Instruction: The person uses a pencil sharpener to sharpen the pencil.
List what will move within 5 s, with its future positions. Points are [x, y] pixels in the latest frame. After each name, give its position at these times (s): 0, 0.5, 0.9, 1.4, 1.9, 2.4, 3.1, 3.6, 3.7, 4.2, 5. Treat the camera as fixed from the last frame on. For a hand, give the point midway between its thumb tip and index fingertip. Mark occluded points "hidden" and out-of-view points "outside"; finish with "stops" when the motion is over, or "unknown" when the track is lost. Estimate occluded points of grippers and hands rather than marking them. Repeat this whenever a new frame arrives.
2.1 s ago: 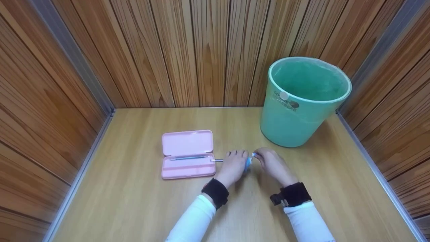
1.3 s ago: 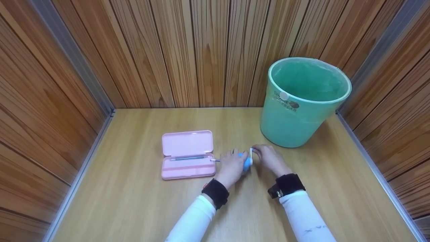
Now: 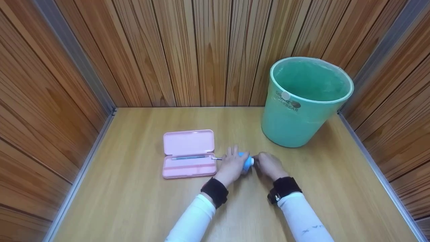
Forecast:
right hand: [257, 161] [256, 170] [257, 176] [258, 169] [258, 156] [258, 150] [255, 156] [260, 163] [260, 165] [256, 175] [258, 171]

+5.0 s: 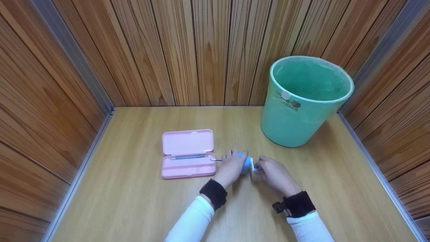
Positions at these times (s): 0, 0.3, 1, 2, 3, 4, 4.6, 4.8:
right hand: [258, 171] [258, 164] [256, 150] [257, 163] [257, 174] [258, 159] [257, 151] [257, 150]

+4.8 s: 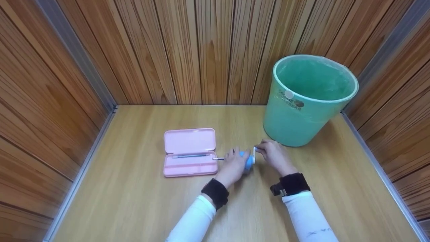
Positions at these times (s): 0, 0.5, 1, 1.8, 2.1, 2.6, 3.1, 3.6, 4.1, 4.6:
right hand: [259, 149] [257, 152] [260, 159] [257, 174] [258, 175] [260, 166] [260, 158] [259, 149] [258, 150] [259, 159]

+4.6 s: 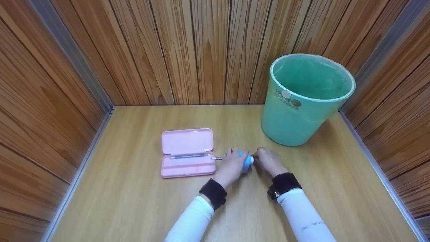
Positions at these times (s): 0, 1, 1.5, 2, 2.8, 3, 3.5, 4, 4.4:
left hand: [249, 160] [247, 159] [247, 158] [248, 158] [248, 159] [249, 160] [249, 161] [250, 159] [237, 155]
right hand: [257, 158] [256, 176] [258, 171] [259, 160] [256, 150] [255, 155] [255, 169] [257, 160] [246, 148]

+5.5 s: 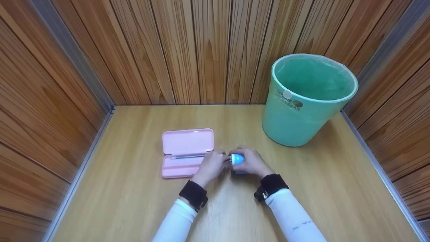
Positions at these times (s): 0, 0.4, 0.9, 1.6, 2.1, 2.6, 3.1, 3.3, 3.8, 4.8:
dark pencil with white end: [224, 161] [224, 160] [224, 160] [223, 160] [222, 161] [221, 162] [215, 161] [192, 156] [186, 157] [187, 164]
left hand: [232, 161] [232, 161] [231, 161] [228, 161] [226, 162] [226, 163] [217, 163] [196, 157] [188, 159] [189, 157]

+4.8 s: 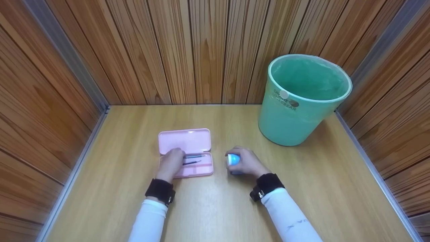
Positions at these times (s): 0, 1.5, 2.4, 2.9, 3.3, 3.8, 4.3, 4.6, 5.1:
blue-gray pencil: [187, 157] [206, 161] [207, 161] [209, 161] [213, 160] stops
left hand: [186, 157] [208, 161] [210, 161] [212, 161] [215, 162] stops

